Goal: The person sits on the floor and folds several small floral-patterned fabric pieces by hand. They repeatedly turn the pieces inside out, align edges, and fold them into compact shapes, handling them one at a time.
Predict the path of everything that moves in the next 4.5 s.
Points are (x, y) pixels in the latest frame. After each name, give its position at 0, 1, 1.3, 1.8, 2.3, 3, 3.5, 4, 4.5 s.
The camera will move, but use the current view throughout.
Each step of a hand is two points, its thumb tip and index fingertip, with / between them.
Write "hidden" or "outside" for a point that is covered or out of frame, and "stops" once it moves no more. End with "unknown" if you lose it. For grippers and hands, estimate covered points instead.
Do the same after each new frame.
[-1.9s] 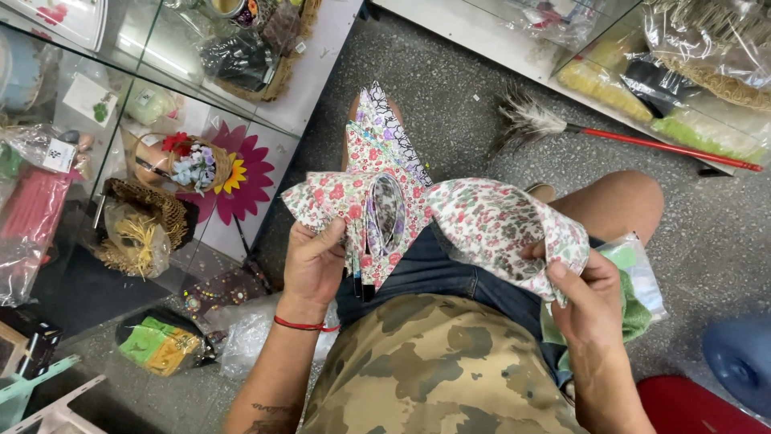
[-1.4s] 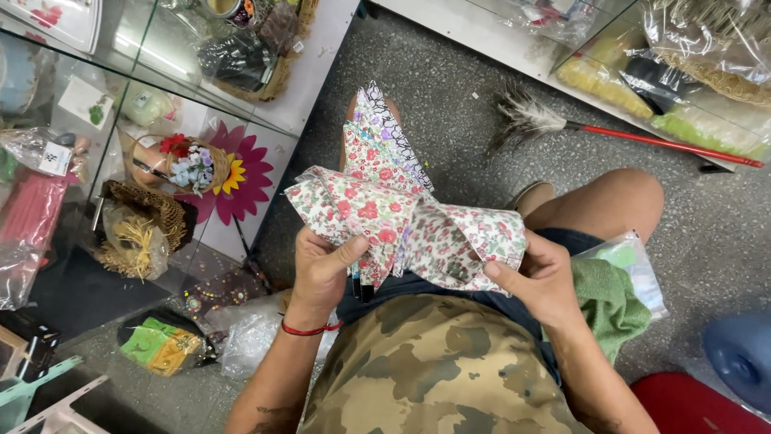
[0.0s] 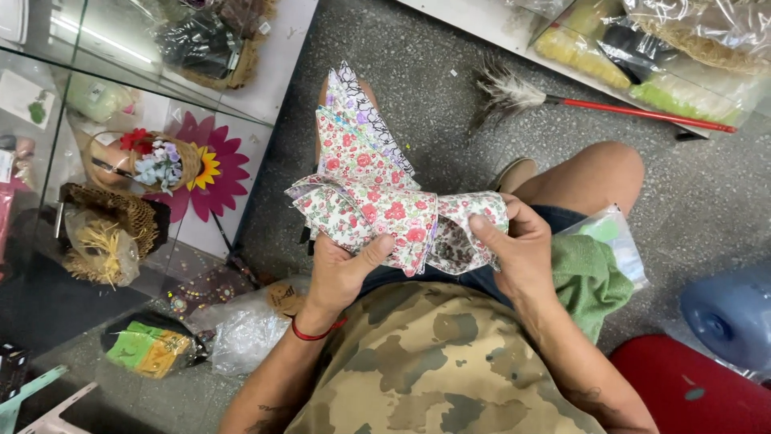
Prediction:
bundle of folded floral fabric pieces: (371, 222) (376, 210) (369, 214) (373, 216) (370, 214) (369, 211) (365, 210) (357, 216) (359, 213)
single floral fabric piece: (467, 229) (465, 215) (447, 218) (444, 214) (437, 215) (438, 197) (434, 191) (429, 201) (419, 200)
left hand: (390, 237)/(384, 198) (399, 242)/(376, 200) (378, 251)/(363, 239) (344, 215)/(335, 204) (346, 210)/(342, 210) (334, 212)/(341, 213) (339, 226)/(339, 236) (330, 221)/(333, 233) (331, 220)/(329, 206)
right hand: (468, 220)/(496, 232) (451, 235)/(476, 190) (435, 231)/(455, 185) (429, 219)/(438, 190) (416, 228)/(427, 197) (422, 239)/(423, 230) (413, 223)/(408, 224) (407, 237)/(406, 235) (408, 232)/(409, 228)

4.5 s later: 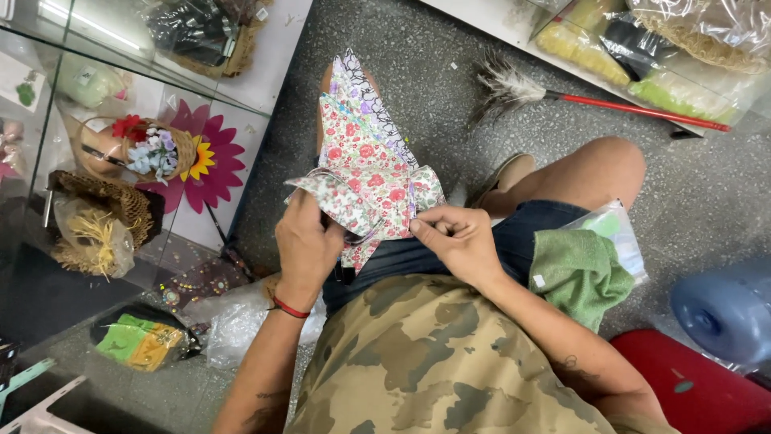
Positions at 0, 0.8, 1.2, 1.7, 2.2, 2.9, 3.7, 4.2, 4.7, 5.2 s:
bundle of folded floral fabric pieces: (364, 204) (358, 205) (362, 205) (364, 204) (376, 220) (386, 218) (394, 225) (391, 231) (395, 238) (401, 232)
left hand: (335, 211)/(333, 197) (346, 227)/(333, 205) (328, 218)/(326, 233) (332, 227)/(334, 235) (389, 252)/(383, 262) (408, 244)/(407, 215) (386, 254)/(388, 255) (383, 254)/(377, 270) (393, 268)/(398, 254) (401, 268)/(406, 226)
right hand: (413, 223)/(415, 220) (406, 223)/(405, 216) (425, 222)/(429, 210) (428, 215)/(432, 191) (419, 222)/(420, 213) (431, 223)/(425, 209) (434, 214)/(433, 203) (428, 230)/(438, 221) (431, 249)/(438, 265) (427, 221)/(431, 229)

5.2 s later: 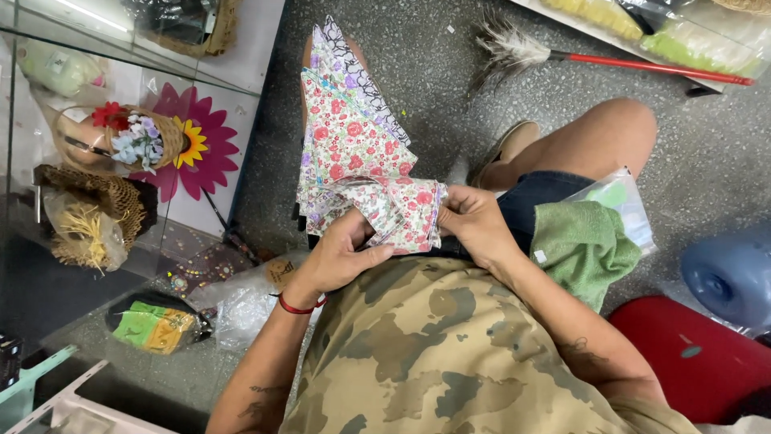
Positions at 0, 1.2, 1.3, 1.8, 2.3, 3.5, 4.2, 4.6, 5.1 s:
bundle of folded floral fabric pieces: (392, 213) (384, 220) (384, 218) (379, 215) (390, 215) (393, 219) (397, 208) (395, 198) (393, 197)
left hand: (393, 251)/(397, 207) (363, 248)/(371, 245) (364, 247)/(372, 240) (368, 255)/(382, 231) (407, 253)/(402, 202) (406, 254)/(410, 209) (390, 243)/(397, 223) (369, 224)/(363, 218) (375, 227)/(364, 230)
right hand: (418, 200)/(424, 209) (409, 254)/(395, 203) (409, 253)/(400, 198) (420, 237)/(413, 192) (449, 233)/(437, 194) (427, 240)/(422, 221) (442, 227)/(450, 173) (445, 234)/(457, 210) (439, 221)/(455, 202)

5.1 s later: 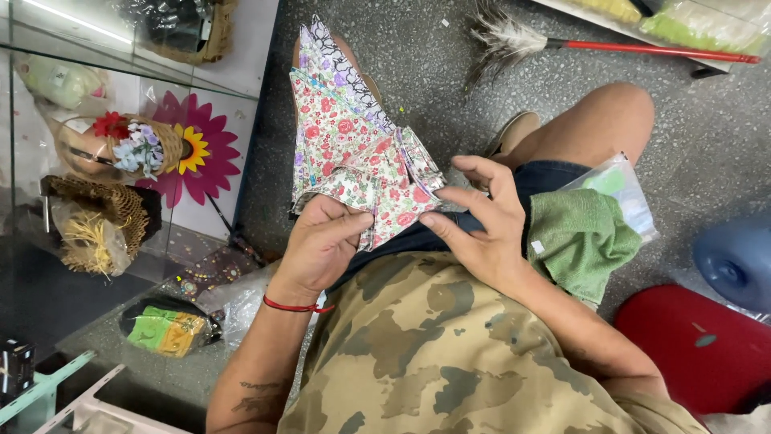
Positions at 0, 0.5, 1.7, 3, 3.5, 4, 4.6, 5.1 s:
bundle of folded floral fabric pieces: (379, 190) (380, 187) (368, 194) (385, 192) (412, 179) (426, 197) (484, 155) (463, 167)
left hand: (364, 221)/(353, 225) (364, 222)/(356, 221) (368, 214)/(365, 169) (402, 210)/(368, 229) (419, 199)/(348, 228) (407, 220)/(357, 241) (320, 172)/(279, 145) (322, 169)/(290, 148)
right hand: (426, 213)/(440, 192) (421, 217)/(433, 214) (404, 223)/(426, 220) (427, 211)/(432, 168) (450, 217)/(452, 174) (462, 239)/(465, 189) (521, 205)/(531, 151) (504, 200)/(504, 161)

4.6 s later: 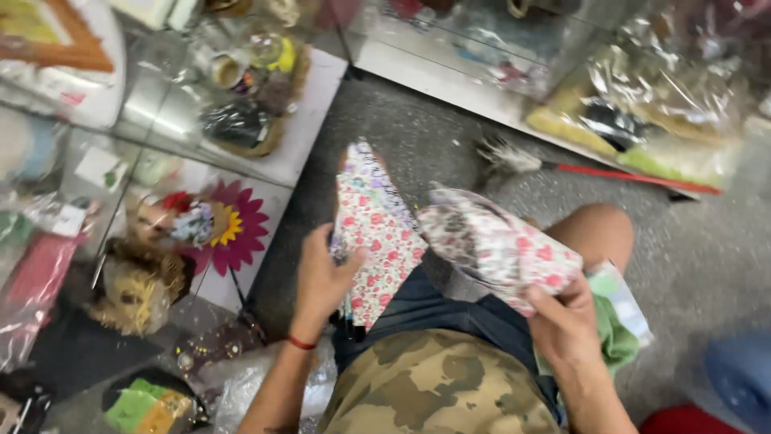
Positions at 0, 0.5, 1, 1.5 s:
bundle of folded floral fabric pieces: (500, 250) (482, 257) (476, 260) (489, 265)
left hand: (363, 251)/(331, 226) (363, 248)/(337, 229) (401, 253)/(385, 232) (408, 247)/(401, 256)
right hand: (531, 292)/(537, 250) (517, 287)/(516, 256) (522, 263)/(511, 249) (516, 283)/(513, 258)

